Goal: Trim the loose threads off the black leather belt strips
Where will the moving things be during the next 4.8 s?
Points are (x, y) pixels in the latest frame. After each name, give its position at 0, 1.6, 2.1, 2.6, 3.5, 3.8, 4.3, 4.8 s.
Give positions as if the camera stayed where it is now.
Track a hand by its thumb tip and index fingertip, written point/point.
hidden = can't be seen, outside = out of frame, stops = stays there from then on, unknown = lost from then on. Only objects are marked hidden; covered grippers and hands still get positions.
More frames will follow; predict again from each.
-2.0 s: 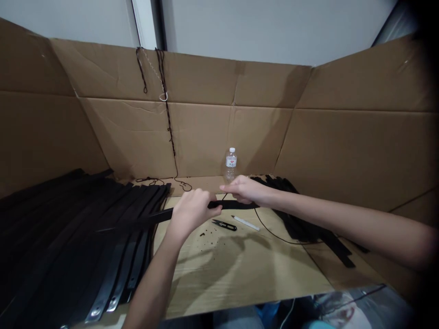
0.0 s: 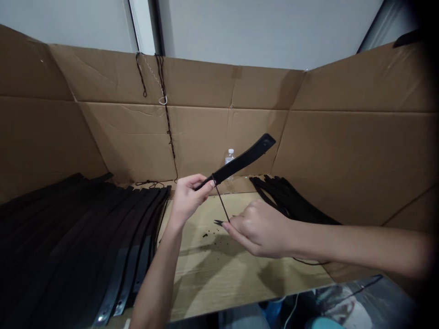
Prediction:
curved black belt strip: (213, 178) (226, 208) (220, 184) (216, 182) (209, 178) (208, 177) (210, 181) (230, 221)
long dark thread: (225, 210) hidden (233, 185) (332, 202) (251, 245) (220, 191) (277, 231) (270, 213)
left hand: (215, 181)/(210, 190) (227, 209)/(224, 215) (216, 187)/(222, 175) (211, 185)/(214, 176) (205, 183)/(206, 172) (207, 181)/(205, 171) (212, 183)/(212, 179) (234, 223)/(232, 229)

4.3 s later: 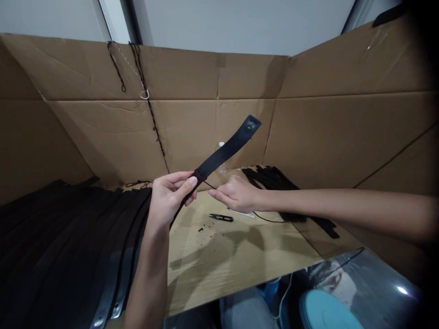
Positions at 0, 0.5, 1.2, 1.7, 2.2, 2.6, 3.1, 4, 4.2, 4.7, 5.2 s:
curved black belt strip: (198, 176) (221, 214) (203, 187) (191, 169) (209, 189) (219, 212) (213, 192) (203, 174) (204, 175) (207, 178) (210, 175)
long dark thread: (266, 219) (260, 202) (266, 208) (208, 184) (216, 194) (222, 201) (384, 156) (334, 175) (334, 169) (279, 204) (275, 201)
left hand: (199, 178)/(200, 174) (224, 215)/(223, 221) unknown
right hand: (208, 191)/(225, 204) (225, 200)/(232, 199) (220, 189)/(228, 191) (208, 193)/(229, 206) unknown

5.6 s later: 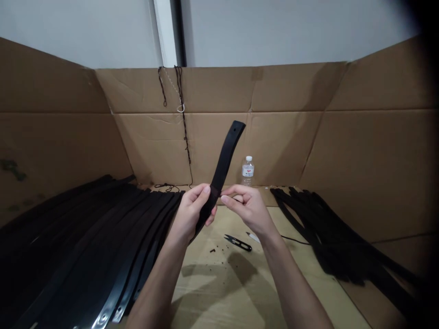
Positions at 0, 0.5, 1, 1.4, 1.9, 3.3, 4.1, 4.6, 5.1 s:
curved black belt strip: (213, 195) (214, 194) (213, 194) (204, 196) (200, 196) (221, 202) (234, 233) (232, 236) (229, 245)
long dark thread: (294, 239) (286, 240) (226, 195) (228, 198) (238, 207) (258, 204) (250, 209) (254, 216) (264, 232)
left hand: (213, 186)/(218, 195) (225, 196)/(222, 196) (212, 192)/(231, 196) (203, 183)/(220, 194) (192, 185)/(211, 180) (209, 189)/(215, 191) (216, 217)/(213, 228) (218, 224)/(216, 234) (211, 223)/(212, 232)
right hand: (219, 197)/(219, 199) (220, 197)/(225, 202) (223, 199)/(226, 202) (233, 196)/(239, 198) (204, 208)/(211, 195) (219, 205)/(214, 187) (225, 225)/(218, 213) (228, 236)/(219, 222) (225, 254)/(222, 229)

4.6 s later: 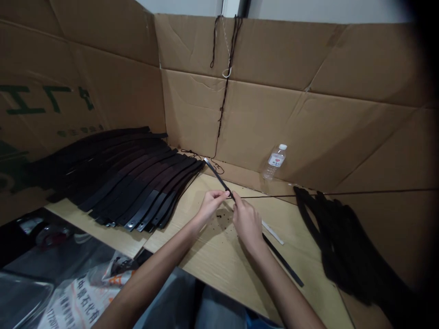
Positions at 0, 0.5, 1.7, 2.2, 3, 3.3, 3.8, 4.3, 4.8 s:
curved black belt strip: (241, 208) (237, 212) (228, 202) (230, 201) (226, 201) (226, 202) (225, 200) (225, 198) (222, 194)
long dark thread: (271, 196) (276, 213) (259, 197) (260, 198) (255, 196) (257, 203) (256, 196) (258, 193) (258, 188)
left hand: (232, 192)/(227, 201) (226, 188)/(224, 198) (220, 187)/(210, 199) (223, 189)/(213, 201) (218, 187)/(210, 197) (220, 188)/(216, 195) (218, 188)/(209, 197) (219, 188)/(212, 197) (216, 185)/(207, 192)
right hand: (237, 207)/(232, 193) (232, 217)/(234, 199) (239, 224)/(236, 208) (244, 224)/(238, 208) (241, 224)/(241, 219) (241, 232)/(241, 227) (243, 227)/(240, 220) (245, 228)/(239, 216) (241, 225)/(238, 209)

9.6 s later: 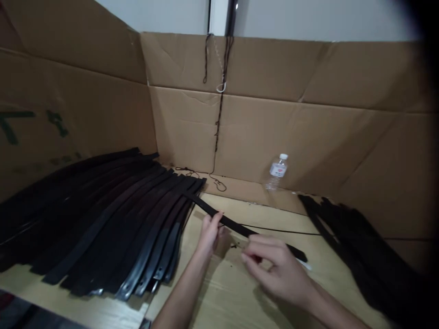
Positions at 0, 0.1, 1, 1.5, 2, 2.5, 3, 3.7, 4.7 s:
curved black belt strip: (230, 223) (234, 224) (232, 225) (234, 222) (232, 219) (228, 226) (229, 224) (233, 215) (241, 217)
long dark thread: (278, 230) (280, 232) (305, 245) (286, 214) (286, 216) (285, 228) (285, 230) (288, 210) (278, 217)
left hand: (226, 210)/(221, 215) (228, 210)/(222, 215) (231, 220)/(227, 218) (231, 214)/(217, 223) (234, 215)/(221, 227) (224, 218)/(219, 218) (224, 220)/(217, 221) (228, 214)/(220, 221) (234, 217)/(228, 224)
right hand: (241, 253)/(243, 270) (270, 248)/(272, 255) (274, 262)/(269, 254) (275, 255)/(273, 259) (276, 250)/(273, 246) (273, 261)/(272, 266) (275, 258)/(272, 256) (275, 249)/(274, 249) (274, 253)/(278, 259)

